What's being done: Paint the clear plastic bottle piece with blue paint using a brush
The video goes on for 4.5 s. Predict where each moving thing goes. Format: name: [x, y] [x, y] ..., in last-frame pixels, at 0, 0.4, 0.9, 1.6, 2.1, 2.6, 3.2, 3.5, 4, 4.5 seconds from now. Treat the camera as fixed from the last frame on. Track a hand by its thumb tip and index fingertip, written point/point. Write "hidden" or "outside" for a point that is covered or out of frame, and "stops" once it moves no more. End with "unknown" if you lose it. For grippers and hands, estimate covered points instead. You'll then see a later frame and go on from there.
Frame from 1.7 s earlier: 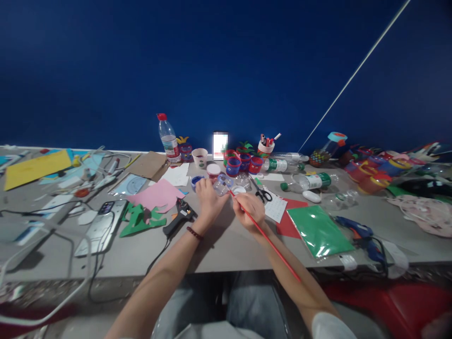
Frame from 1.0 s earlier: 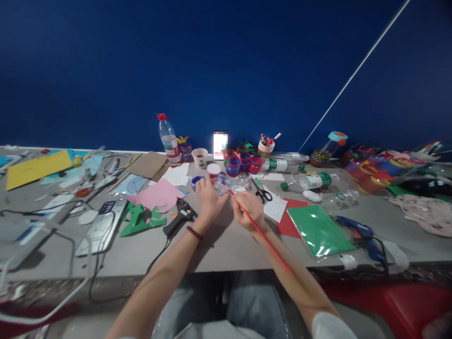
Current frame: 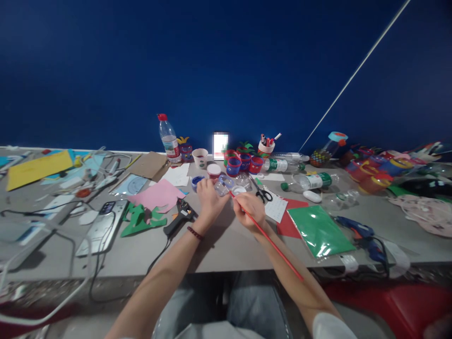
red paintbrush: [260, 229] [259, 228] [260, 227] [262, 220] [265, 216] [252, 230] [258, 225] [264, 221] [258, 201] [253, 198]
clear plastic bottle piece: [221, 186] [222, 186] [222, 187] [221, 186] [223, 184] [222, 186] [221, 184] [220, 183] [230, 185] [230, 183]
left hand: [227, 191]/[217, 185] [226, 192]/[218, 184] [227, 193]/[219, 184] [228, 190]/[216, 185] [230, 189]/[216, 185] [226, 192]/[218, 187] [228, 189]/[214, 184] [228, 186]/[214, 183] [228, 189]/[228, 180] [230, 189]/[231, 182]
right hand: [235, 201]/[232, 201] [235, 201]/[232, 201] [235, 201]/[232, 199] [238, 197]/[235, 198] [243, 193]/[240, 195] [232, 202]/[226, 201] [236, 199]/[230, 196] [242, 195]/[238, 194] [244, 186]/[248, 183] [235, 190]/[244, 183]

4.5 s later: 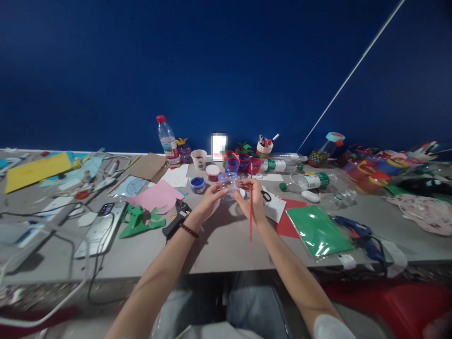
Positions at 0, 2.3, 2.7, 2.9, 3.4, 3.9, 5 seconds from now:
red paintbrush: [251, 199] [207, 162] [207, 164] [206, 163] [208, 162] [212, 159] [271, 183]
clear plastic bottle piece: [229, 184] [218, 191] [218, 191] [218, 191] [218, 191] [217, 189] [220, 182]
left hand: [228, 189]/[230, 183] [227, 191]/[221, 182] [227, 191]/[219, 180] unknown
right hand: [233, 191]/[243, 184] [196, 169]/[198, 175] [198, 174]/[201, 177] [197, 171]/[199, 176] [199, 170]/[200, 175] [203, 168]/[203, 172] [253, 179]/[254, 181]

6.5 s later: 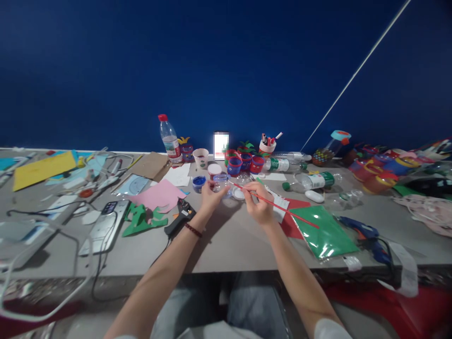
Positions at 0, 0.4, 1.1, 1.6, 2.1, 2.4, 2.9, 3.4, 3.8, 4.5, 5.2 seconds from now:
red paintbrush: [271, 202] [270, 199] [284, 196] [275, 204] [269, 205] [272, 201] [280, 201] [259, 217] [265, 207] [279, 201] [260, 218]
right hand: [246, 191]/[244, 192] [245, 190]/[244, 191] [262, 182]/[260, 183] [251, 188]/[249, 190] [244, 193]/[242, 193] [248, 189]/[246, 189] [253, 187]/[251, 188] [238, 198]/[235, 198] [243, 194]/[240, 194] [253, 187]/[251, 189] [238, 200]/[235, 201]

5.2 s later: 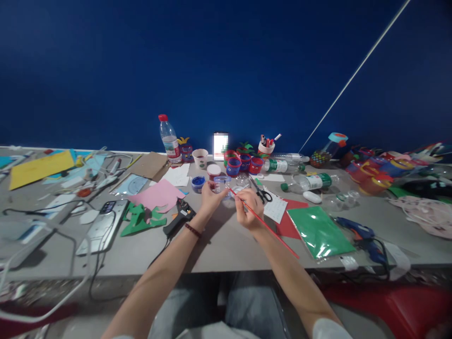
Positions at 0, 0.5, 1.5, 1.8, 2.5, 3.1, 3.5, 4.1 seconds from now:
red paintbrush: [258, 218] [261, 214] [280, 203] [266, 201] [244, 200] [272, 192] [276, 188] [279, 190]
clear plastic bottle piece: [221, 185] [222, 185] [223, 182] [225, 183] [231, 184] [226, 185] stops
left hand: [228, 188]/[216, 187] [228, 189]/[216, 186] [229, 186]/[222, 182] [226, 186]/[223, 179] [231, 190]/[231, 182] [227, 183]/[227, 182] stops
right hand: [238, 200]/[235, 201] [238, 197]/[235, 196] [254, 187]/[252, 189] [258, 182]/[253, 182] [238, 189]/[244, 185] [257, 182]/[253, 181] stops

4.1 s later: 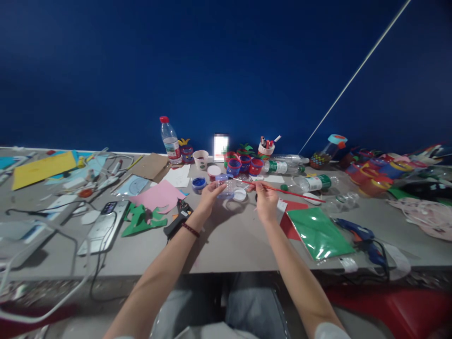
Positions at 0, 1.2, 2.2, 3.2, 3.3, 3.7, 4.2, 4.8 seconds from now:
red paintbrush: [279, 191] [271, 206] [281, 201] [253, 201] [259, 203] [269, 196] [274, 189] [278, 190]
right hand: [257, 181]/[253, 184] [245, 193]/[239, 195] [258, 186]/[252, 186] [237, 194]/[243, 182] [246, 191]/[244, 183] [256, 184]/[253, 183] stops

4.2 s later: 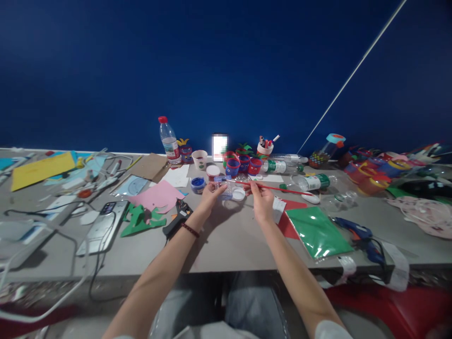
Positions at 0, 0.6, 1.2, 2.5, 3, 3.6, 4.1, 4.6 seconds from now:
red paintbrush: [273, 188] [276, 189] [277, 198] [270, 203] [278, 199] [263, 209] [271, 203] [280, 202]
right hand: [252, 181]/[248, 183] [255, 181]/[251, 183] [254, 185]/[250, 186] [246, 192]/[241, 193] [256, 186]/[250, 187] [242, 196]/[236, 195] [249, 191]/[243, 192] [254, 189]/[248, 189]

